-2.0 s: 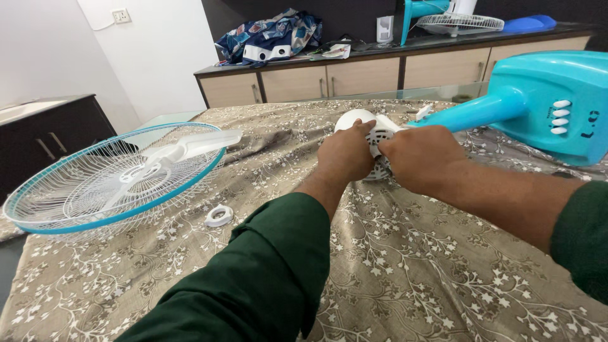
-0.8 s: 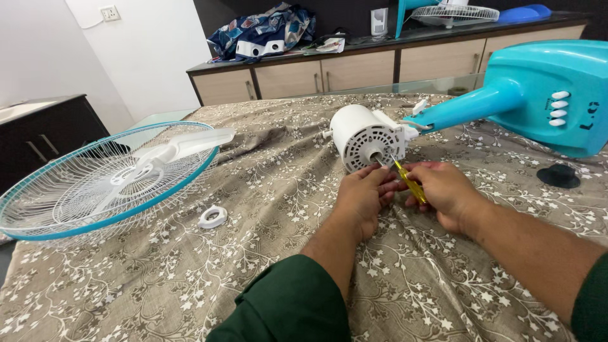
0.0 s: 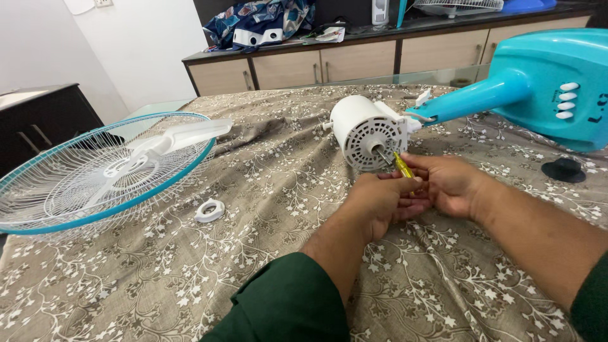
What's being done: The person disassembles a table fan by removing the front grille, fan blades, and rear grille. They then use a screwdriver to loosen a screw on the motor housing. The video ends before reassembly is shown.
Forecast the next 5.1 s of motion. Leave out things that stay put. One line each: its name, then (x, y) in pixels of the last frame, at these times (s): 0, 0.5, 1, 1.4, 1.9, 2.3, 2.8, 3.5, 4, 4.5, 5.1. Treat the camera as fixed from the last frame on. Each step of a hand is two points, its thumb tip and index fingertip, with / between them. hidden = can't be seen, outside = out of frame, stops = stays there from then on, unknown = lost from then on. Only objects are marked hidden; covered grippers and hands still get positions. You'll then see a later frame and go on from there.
left hand: (415, 179)/(418, 183) (410, 173)/(409, 181) (408, 171)/(398, 174) (408, 171)/(408, 172) (409, 175)/(414, 174) (410, 172)/(404, 172) (407, 174)/(397, 173) (403, 168)/(400, 170) (401, 166)/(399, 171) (409, 169)/(401, 170) (405, 173)/(390, 172)

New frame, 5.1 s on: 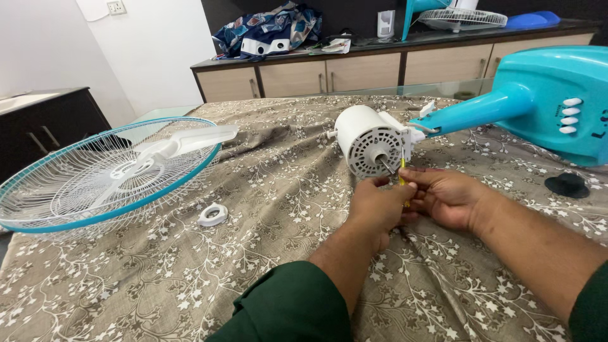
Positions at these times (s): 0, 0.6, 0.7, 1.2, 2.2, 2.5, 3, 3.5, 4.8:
turquoise table fan body with white motor: (505, 101) (505, 101) (505, 101) (505, 101) (505, 101) (505, 101) (505, 101) (505, 101) (529, 92)
yellow-handled screwdriver: (403, 176) (384, 157) (365, 146) (327, 158) (330, 159) (330, 161) (330, 159) (363, 146) (459, 152)
left hand: (410, 182)/(395, 180) (376, 163)/(388, 182) (363, 154)/(377, 173) (340, 158)/(350, 170) (345, 161)/(351, 170) (346, 160)/(352, 169) (346, 160)/(353, 165) (364, 157)/(378, 168) (403, 84)/(397, 92)
right hand: (406, 170)/(397, 178) (410, 149)/(408, 156) (402, 155)/(405, 154) (394, 154)/(400, 147) (394, 153)/(401, 149) (391, 158)/(399, 148) (390, 159)/(404, 155) (400, 168)/(404, 160) (470, 156)/(470, 155)

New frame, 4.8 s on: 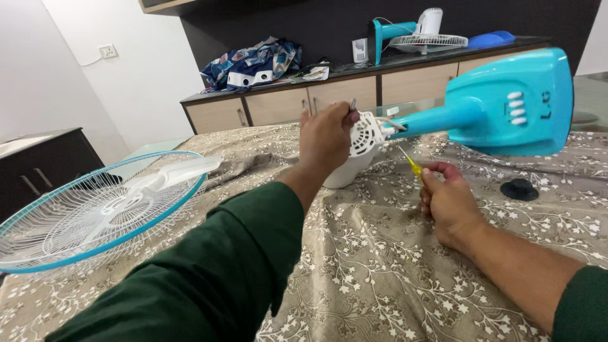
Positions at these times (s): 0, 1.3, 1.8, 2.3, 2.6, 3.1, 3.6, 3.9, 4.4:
turquoise table fan body with white motor: (461, 114) (417, 103) (417, 108) stops
yellow-handled screwdriver: (414, 167) (356, 100) (346, 94) (349, 104) stops
left hand: (355, 114)/(353, 120) (313, 112)/(328, 116) (338, 45)/(363, 47) (355, 77)/(354, 75) (343, 65)/(353, 66) (356, 70)/(350, 67) (363, 76)/(355, 71) (342, 69)/(357, 66) (360, 78)/(348, 72)
right hand: (423, 170)/(424, 169) (352, 78)/(346, 97) (346, 94)/(347, 101) (347, 104)/(339, 104) (350, 109)/(341, 108) (350, 107)/(344, 110) (350, 109)/(344, 107) (352, 107)/(338, 112) (347, 112)/(342, 103)

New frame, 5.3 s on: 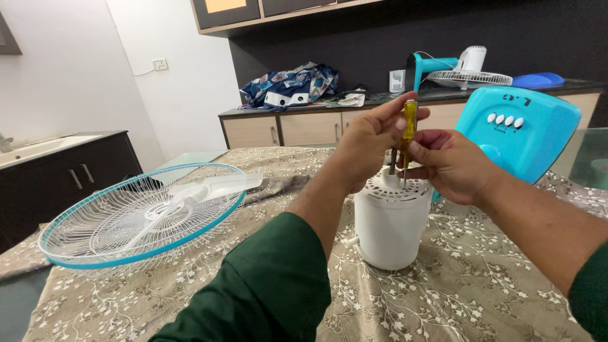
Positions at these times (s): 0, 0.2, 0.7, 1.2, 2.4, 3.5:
yellow-handled screwdriver: (409, 136) (406, 139) (400, 138) (402, 142) (406, 139) (401, 145)
left hand: (405, 117)/(416, 98) (416, 128)/(414, 111) (405, 105)/(415, 97) (426, 118)/(401, 117) (414, 102)/(429, 94) (411, 117)/(421, 110)

